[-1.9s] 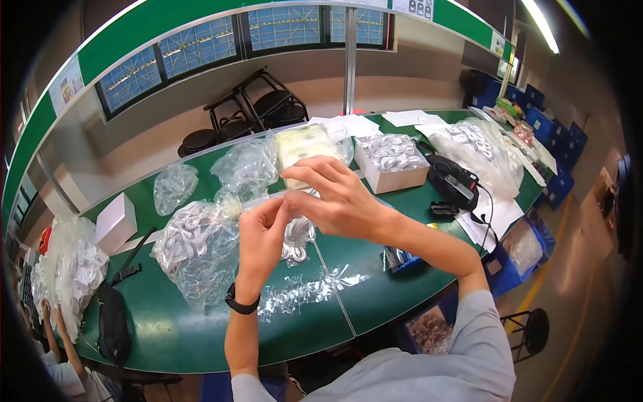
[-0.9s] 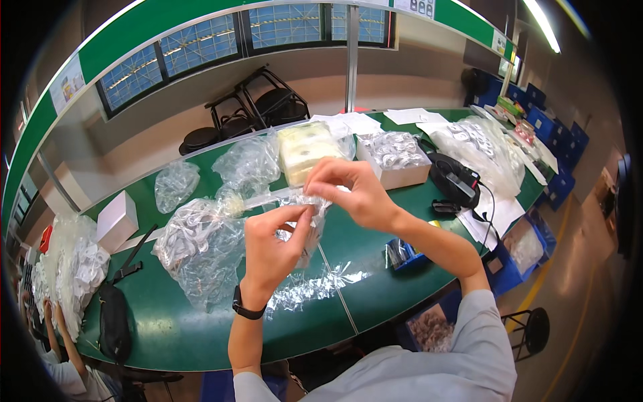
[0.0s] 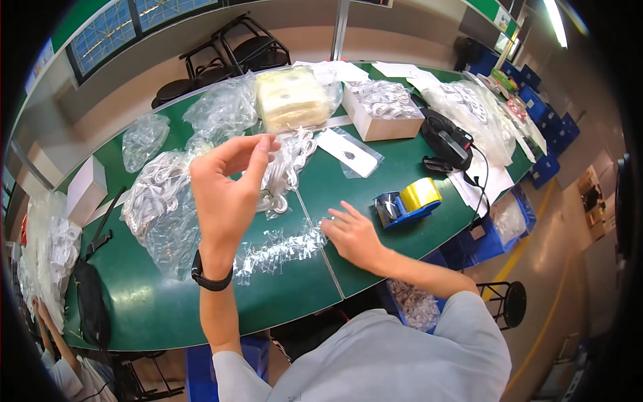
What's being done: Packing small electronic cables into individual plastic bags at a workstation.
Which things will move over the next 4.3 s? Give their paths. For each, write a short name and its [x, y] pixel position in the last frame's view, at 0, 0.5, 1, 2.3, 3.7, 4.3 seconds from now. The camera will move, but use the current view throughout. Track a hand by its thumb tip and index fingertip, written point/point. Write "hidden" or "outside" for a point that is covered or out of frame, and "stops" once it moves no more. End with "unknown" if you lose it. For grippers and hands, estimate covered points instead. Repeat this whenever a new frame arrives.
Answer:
coiled white cable in clear bag: [271, 176] [269, 178] [285, 174] [302, 161] [293, 178] [307, 189]
left hand: [266, 144]/[272, 139] [264, 147]/[271, 140] [268, 149]/[273, 141] [266, 154]/[265, 139] [236, 162]/[236, 148] [253, 195]/[261, 182]
right hand: [329, 231]/[327, 227] [350, 227]/[338, 215] [301, 158]/[295, 146] [311, 139]/[315, 131] [302, 139]/[295, 128] [319, 158]/[308, 162]

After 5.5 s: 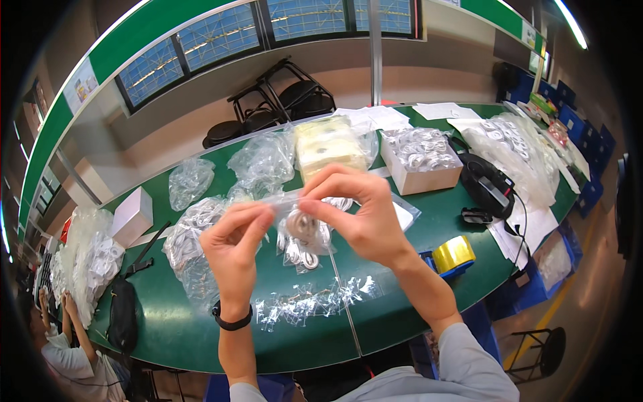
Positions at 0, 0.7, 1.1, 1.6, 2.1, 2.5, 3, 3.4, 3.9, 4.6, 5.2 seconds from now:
coiled white cable in clear bag: [303, 225] [328, 216] [280, 240] [280, 245] [278, 237] [278, 212] [427, 159] hidden hidden hidden hidden
coiled white cable in clear bag: hidden hidden hidden hidden hidden hidden hidden hidden [351, 217] [281, 220] [295, 242]
left hand: [271, 219]/[268, 206] [173, 306]/[231, 298] [253, 212]/[264, 216] [253, 217]/[264, 224] [251, 211]/[264, 219] [283, 210]/[279, 192] [289, 219]/[290, 198] [285, 224]/[284, 202] [293, 219]/[295, 204] [261, 189]/[280, 180] [286, 204]/[294, 197]
right hand: [308, 209]/[307, 204] [336, 185]/[334, 182] [419, 155]/[355, 222] [462, 189]/[411, 269] [336, 163]/[332, 202] [301, 213]/[306, 202] [430, 162]/[435, 158] [355, 206]/[343, 196] [368, 222]/[361, 214] [290, 231]/[296, 202] [299, 186]/[303, 181]

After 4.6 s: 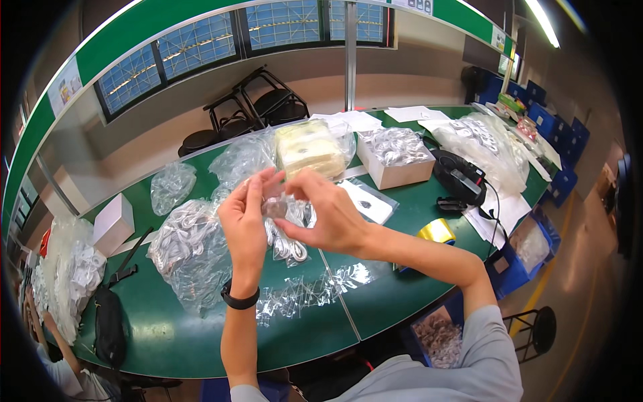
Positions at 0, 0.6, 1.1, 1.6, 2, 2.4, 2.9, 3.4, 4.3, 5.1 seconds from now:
coiled white cable in clear bag: [275, 206] [290, 225] [298, 223] [281, 223] [277, 224] [280, 226] [278, 226] [284, 227] [321, 213] [311, 246]
left hand: [257, 177]/[272, 169] [280, 190]/[286, 185] [293, 204]/[298, 192] [272, 188]/[276, 179] [269, 187]/[274, 179] [272, 188]/[278, 180] [270, 189]/[274, 182] [279, 192]/[284, 184] [293, 198]/[294, 187] [264, 232]/[276, 225]
right hand: [284, 216]/[291, 187] [295, 170]/[298, 165] [300, 197]/[301, 192] [361, 147]/[357, 149] [355, 258]/[355, 256] [345, 330]/[341, 296] [364, 287]/[352, 280] [373, 268]/[361, 250] [322, 180]/[315, 178] [330, 206]/[320, 210]

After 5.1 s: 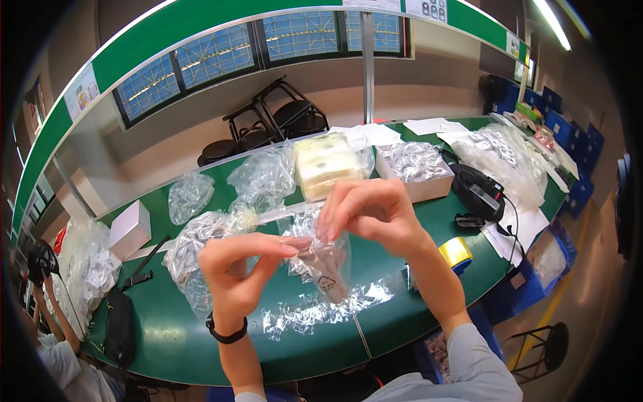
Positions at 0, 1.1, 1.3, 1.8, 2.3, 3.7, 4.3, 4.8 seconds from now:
coiled white cable in clear bag: [325, 268] [322, 259] [364, 180] [416, 163] hidden hidden hidden hidden
coiled white cable in clear bag: hidden hidden [332, 236] [332, 236] [330, 241] [298, 231] [309, 246] [317, 251]
left hand: [279, 252]/[291, 247] [304, 230]/[303, 219] [270, 210]/[277, 208] [267, 210]/[275, 206] [277, 212]/[282, 207] [272, 201]/[292, 195] [301, 206]/[320, 197] [318, 208]/[340, 203]
right hand: [346, 229]/[336, 233] [329, 226]/[326, 222] [377, 151]/[377, 154] [414, 161]/[420, 156] [346, 242]/[334, 237] [305, 224]/[306, 204] [323, 180]/[320, 173] [315, 192]/[315, 186]

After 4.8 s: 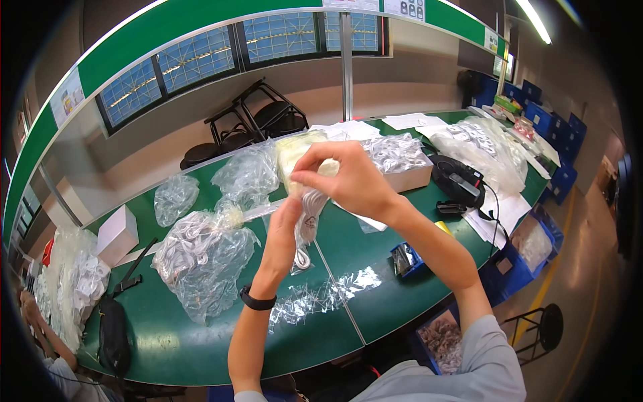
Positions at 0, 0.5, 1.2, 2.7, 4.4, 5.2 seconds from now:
coiled white cable in clear bag: [309, 211] [310, 226] [317, 222] [287, 227] [386, 231] [397, 248]
left hand: [304, 196]/[324, 192] [299, 196]/[303, 191] [308, 205]/[309, 196] [270, 190]/[276, 184] [309, 212]/[316, 202] [303, 238]/[314, 231]
right hand: [300, 179]/[300, 175] [306, 183]/[307, 174] [317, 198]/[315, 192] [353, 307]/[352, 282] [351, 207]/[346, 199] [377, 235]/[363, 235]

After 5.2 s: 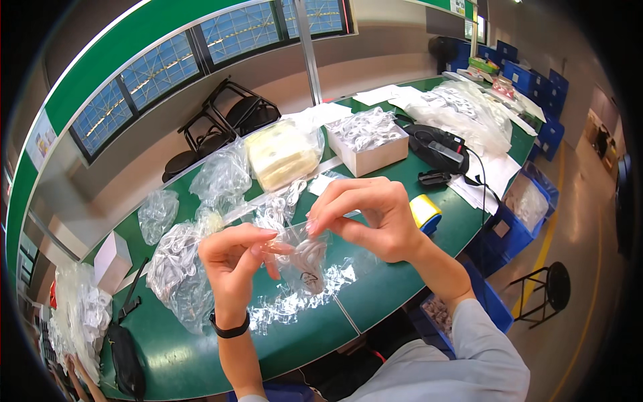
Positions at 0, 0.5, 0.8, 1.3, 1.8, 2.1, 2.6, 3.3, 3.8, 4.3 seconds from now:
coiled white cable in clear bag: [306, 263] [304, 263] [308, 259] [293, 243] [311, 236] [300, 246] [370, 112] hidden hidden hidden
coiled white cable in clear bag: [292, 192] [292, 192] [292, 192] [292, 192] [292, 192] [292, 192] [292, 192] [285, 201] [262, 190] [238, 222]
left hand: [259, 242]/[270, 233] [257, 244]/[267, 240] [257, 245]/[269, 239] [264, 237]/[264, 224] [271, 229]/[254, 200] [283, 227]/[284, 217] [253, 208]/[261, 203] [248, 214]/[243, 207] [257, 205]/[248, 198] [226, 190]/[247, 182]
right hand: [339, 226]/[320, 230] [346, 228]/[323, 234] [346, 226]/[321, 231] [327, 209]/[314, 199] [305, 218]/[303, 214] [304, 218]/[302, 219] [366, 100]/[368, 102] [301, 199]/[288, 193] [279, 190]/[280, 176] [248, 183]/[256, 169]

